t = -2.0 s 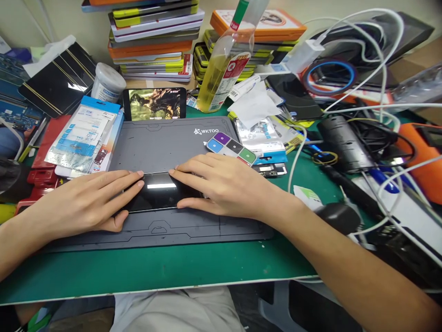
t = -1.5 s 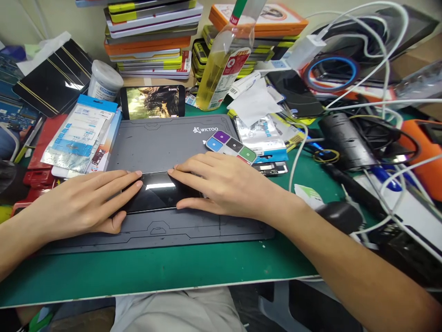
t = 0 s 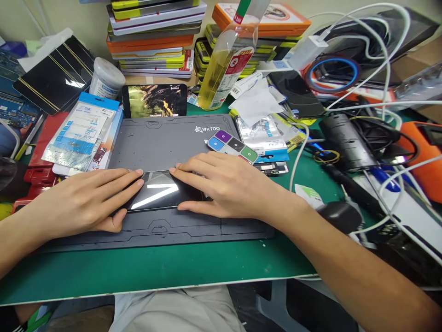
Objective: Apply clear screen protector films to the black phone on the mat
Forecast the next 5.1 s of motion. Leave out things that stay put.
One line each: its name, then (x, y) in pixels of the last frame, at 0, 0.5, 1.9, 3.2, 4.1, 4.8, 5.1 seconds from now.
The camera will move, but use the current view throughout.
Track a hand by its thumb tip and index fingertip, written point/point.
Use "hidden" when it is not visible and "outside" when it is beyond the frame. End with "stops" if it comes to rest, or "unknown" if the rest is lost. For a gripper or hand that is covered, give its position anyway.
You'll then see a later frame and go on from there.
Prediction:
left hand: (119, 203)/(153, 185) (119, 201)/(154, 182) (134, 210)/(145, 181) stops
right hand: (173, 204)/(170, 173) (173, 203)/(171, 174) (199, 158)/(172, 154) (188, 204)/(184, 173) (190, 208)/(186, 175) (194, 202)/(187, 176) (199, 199)/(187, 177)

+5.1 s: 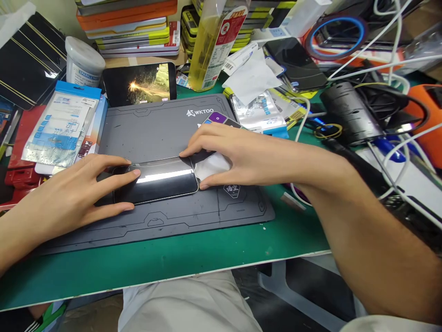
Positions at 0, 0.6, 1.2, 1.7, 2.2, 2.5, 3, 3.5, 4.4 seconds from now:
left hand: (124, 206)/(140, 176) (125, 205)/(141, 174) (125, 207)/(140, 175) (126, 206)/(139, 174) (127, 205)/(138, 175) (128, 207)/(135, 161) stops
right hand: (194, 188)/(180, 167) (186, 197)/(178, 165) stops

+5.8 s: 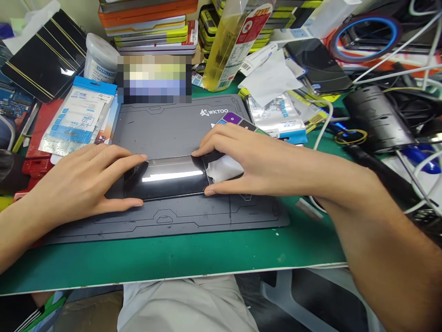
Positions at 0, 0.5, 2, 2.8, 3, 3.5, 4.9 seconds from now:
clear screen protector film: (166, 177) (166, 178) (166, 178) (167, 177) (167, 177) (167, 176) (142, 193)
right hand: (197, 192)/(192, 164) (197, 192)/(193, 164) (198, 194)/(192, 164) (198, 192)/(192, 165) (198, 191)/(192, 164) (198, 190)/(194, 164) (206, 194)/(189, 161)

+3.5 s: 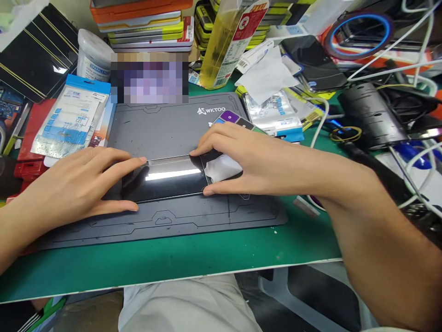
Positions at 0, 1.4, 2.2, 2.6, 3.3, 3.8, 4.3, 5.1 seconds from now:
clear screen protector film: (165, 178) (136, 199) stops
white cleaning wipe: (224, 168) (224, 168) (199, 165) (198, 166) (188, 166) (181, 166) (190, 160) (143, 156)
left hand: (135, 202)/(145, 160) (141, 204)/(147, 153) (145, 199)/(150, 147) (145, 198)/(150, 147) (142, 199)/(148, 146) (142, 199)/(149, 142) (142, 200)/(148, 141) (137, 204)/(146, 141)
right hand: (197, 191)/(192, 163) (205, 195)/(187, 161) (208, 177)/(196, 181) (202, 179)/(193, 184) (131, 186)/(128, 191) (187, 181)/(173, 183) (193, 174)/(183, 175) (150, 168)/(150, 171)

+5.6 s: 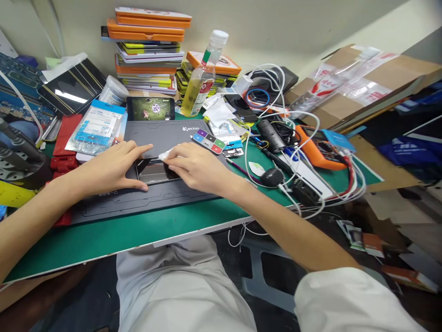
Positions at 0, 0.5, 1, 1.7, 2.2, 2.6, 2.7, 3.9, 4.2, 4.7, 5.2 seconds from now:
white cleaning wipe: (165, 155) (181, 150) (156, 153) (179, 164) (190, 165) (174, 166) (183, 165) (154, 165) (159, 155) (163, 157) (179, 159)
right hand: (170, 164)/(161, 170) (183, 159)/(177, 165) (163, 162)/(153, 166) (178, 179)/(164, 182) (193, 179)/(179, 179) (174, 183)/(160, 184) (182, 182)/(168, 182) (147, 197)/(132, 180) (152, 180)/(136, 167) (162, 186)/(145, 170) (179, 186)/(160, 168)

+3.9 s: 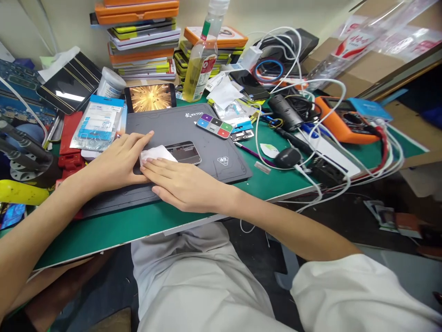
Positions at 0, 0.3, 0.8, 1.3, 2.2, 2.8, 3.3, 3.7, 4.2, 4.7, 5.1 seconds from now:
white cleaning wipe: (157, 156) (162, 146) (166, 147) (182, 148) (166, 146) (154, 158) (181, 151) (182, 141) (188, 143) (190, 146) (189, 150)
left hand: (151, 174)/(153, 133) (153, 178)/(154, 133) (156, 180)/(154, 132) (157, 179)/(155, 133) (151, 155)/(149, 122) (140, 138)/(142, 119) (141, 142)/(146, 130) (149, 159)/(159, 148) (156, 172)/(162, 154) (153, 173)/(161, 154) (154, 174)/(156, 143)
right hand: (153, 188)/(137, 173) (156, 171)/(139, 161) (166, 176)/(148, 162) (185, 175)/(164, 159) (163, 179)/(149, 157) (134, 207)/(134, 169) (170, 186)/(161, 161) (170, 168)/(164, 147) (175, 168)/(169, 150) (177, 175)/(171, 154) (175, 187)/(168, 159)

